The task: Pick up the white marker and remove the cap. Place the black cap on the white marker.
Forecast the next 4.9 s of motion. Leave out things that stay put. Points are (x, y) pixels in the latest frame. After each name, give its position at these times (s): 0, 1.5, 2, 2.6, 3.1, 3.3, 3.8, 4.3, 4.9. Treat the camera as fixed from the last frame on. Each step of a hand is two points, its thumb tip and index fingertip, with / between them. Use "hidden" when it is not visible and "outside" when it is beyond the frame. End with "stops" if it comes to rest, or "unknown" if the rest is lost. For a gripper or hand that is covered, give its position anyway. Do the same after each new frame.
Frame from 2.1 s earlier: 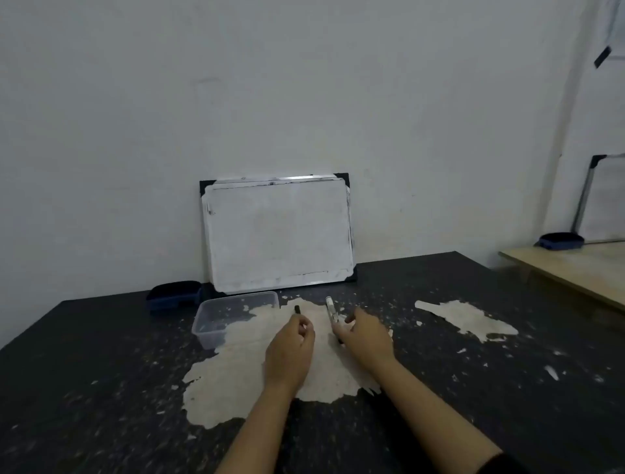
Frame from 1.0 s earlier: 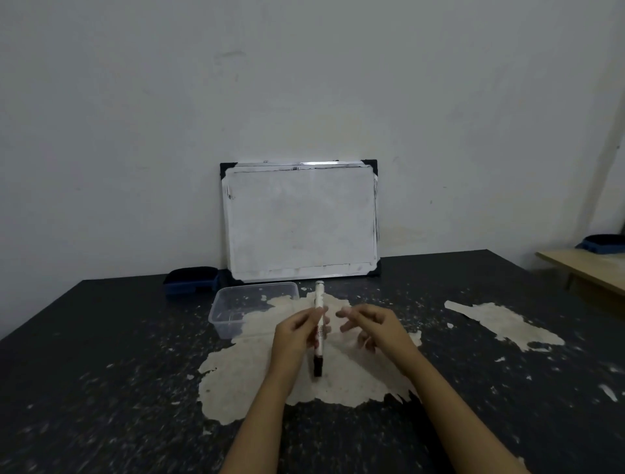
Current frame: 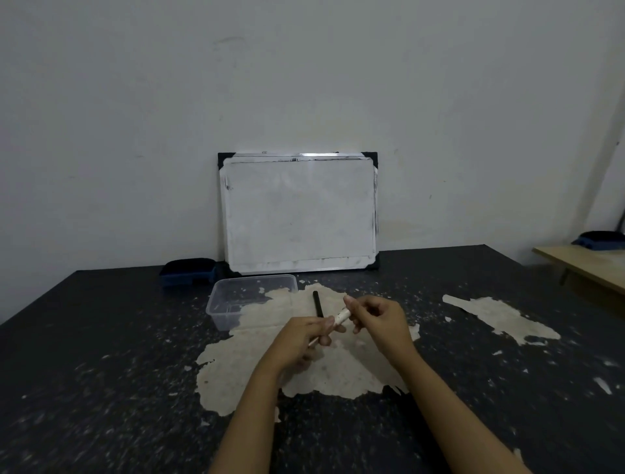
white marker with black cap: (323, 332) (323, 347) (314, 333) (317, 336) (316, 297) (331, 296) (329, 296) (336, 279) (320, 285)
small white end cap: (347, 313) (351, 316) (360, 302) (359, 320) hidden hidden hidden (356, 321) (356, 321)
left hand: (334, 314)/(345, 327) (341, 322)/(350, 340) (327, 308)/(331, 323) (324, 305)/(335, 316) (305, 290)/(309, 283) (322, 295)/(324, 294) (313, 313)/(331, 315) (317, 313)/(329, 312) (310, 307)/(335, 310)
right hand: (347, 299)/(345, 313) (349, 296)/(362, 324) (365, 285)/(370, 312) (348, 321)/(362, 322) (323, 316)/(325, 307) (344, 297)/(340, 294) (333, 284)/(335, 281) (336, 268)/(341, 269) (317, 275)/(327, 271)

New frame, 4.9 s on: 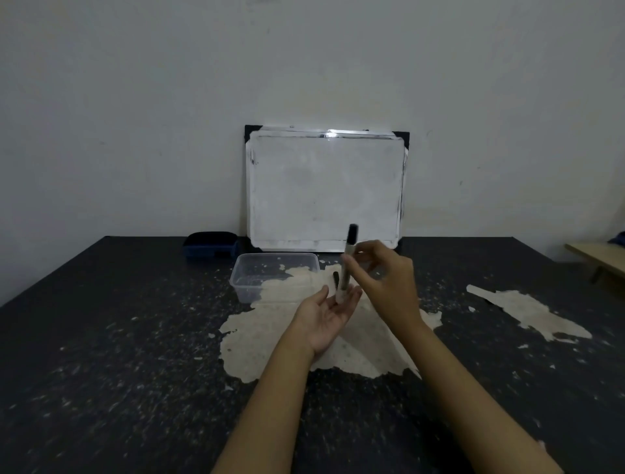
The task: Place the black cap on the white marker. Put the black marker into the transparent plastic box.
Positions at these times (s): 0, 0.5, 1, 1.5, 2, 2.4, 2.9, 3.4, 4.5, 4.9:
white marker with black cap: (347, 265) (349, 264) (355, 253) (363, 251) (382, 250) (390, 258) (357, 269) (349, 268) (346, 265) (322, 277)
black ink cartridge: hidden hidden hidden (327, 288) (348, 293) (347, 292) (322, 266) (291, 263) hidden hidden
left hand: (333, 286)/(357, 292) (328, 288)/(355, 291) (315, 286)/(347, 291) (326, 283)/(347, 277) (349, 294)/(361, 291) (344, 297)/(356, 299) (326, 277)/(331, 274) (297, 261)/(273, 259) (318, 235)/(320, 252) (319, 255)/(325, 262)
right hand: (345, 255)/(354, 251) (351, 254)/(359, 251) (347, 262)/(358, 245) (354, 259)/(370, 239) (380, 247)/(392, 239) (393, 252)/(393, 257) (361, 275)/(357, 274) (353, 275)/(343, 275) (351, 273)/(338, 274) (347, 278)/(345, 281)

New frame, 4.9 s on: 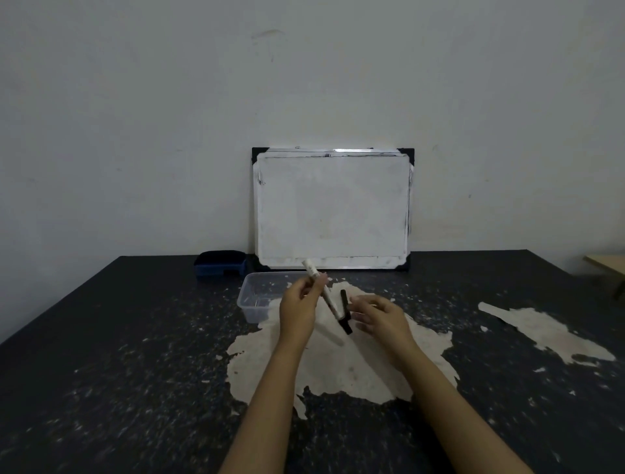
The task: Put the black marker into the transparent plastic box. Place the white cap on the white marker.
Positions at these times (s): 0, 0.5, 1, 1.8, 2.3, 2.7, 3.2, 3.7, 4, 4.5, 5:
white marker with black cap: (327, 297) (323, 308) (324, 296) (314, 298) (344, 306) (348, 317) (345, 323) (345, 315) (347, 314) (344, 330) (352, 316)
small white end cap: (387, 323) (387, 323) (387, 323) (387, 323) (387, 323) (387, 323) (387, 321) (374, 280) (373, 286) (367, 296) (365, 304)
black ink cartridge: (346, 304) (341, 303) (360, 268) (359, 292) (371, 287) hidden hidden hidden hidden hidden hidden
left hand: (324, 275)/(330, 282) (326, 282)/(329, 288) (330, 288)/(332, 287) (312, 292)/(316, 286) (346, 299)/(356, 300) (353, 295)/(364, 292) (344, 298)/(359, 296) (343, 298)/(356, 296) (345, 300)/(356, 296) (354, 300)/(372, 314) (354, 303)/(360, 324)
right hand: (353, 298)/(351, 300) (346, 312)/(351, 314) (371, 282)/(371, 282) (369, 298)/(372, 293) (367, 293)/(367, 290) (368, 276)/(366, 272) (378, 327)/(393, 319) (383, 283)/(383, 278) (382, 285)/(379, 280) (371, 290)/(368, 289) (364, 290)/(377, 305)

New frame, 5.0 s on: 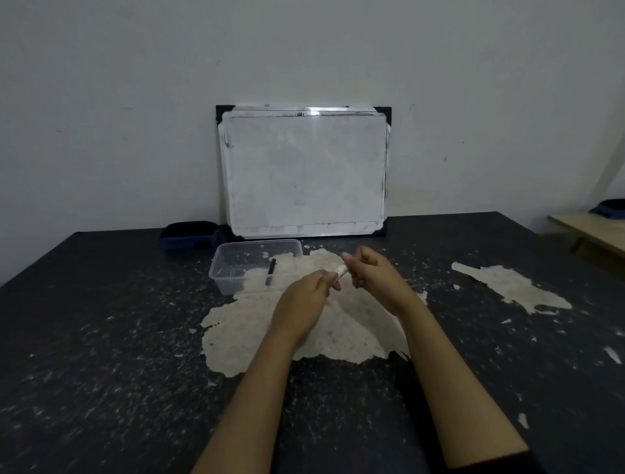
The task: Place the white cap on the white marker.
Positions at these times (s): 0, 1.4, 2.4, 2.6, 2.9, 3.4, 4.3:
white marker with black cap: (330, 281) (325, 295) (333, 293) (340, 296) (336, 300) (348, 272) (350, 273)
small white end cap: (343, 269) (345, 261) (342, 250) (343, 255) (337, 265) (346, 246) (346, 251)
left hand: (331, 268)/(338, 289) (335, 263)/(340, 286) (332, 260)/(345, 277) (336, 265)/(353, 281) (331, 270)/(348, 285) (348, 268)/(338, 258) (364, 292)/(345, 267)
right hand: (342, 255)/(355, 269) (344, 249)/(339, 269) (343, 237)/(325, 255) (349, 245)/(332, 247) (338, 257)/(329, 255) (347, 245)/(349, 246) (347, 253)/(349, 249)

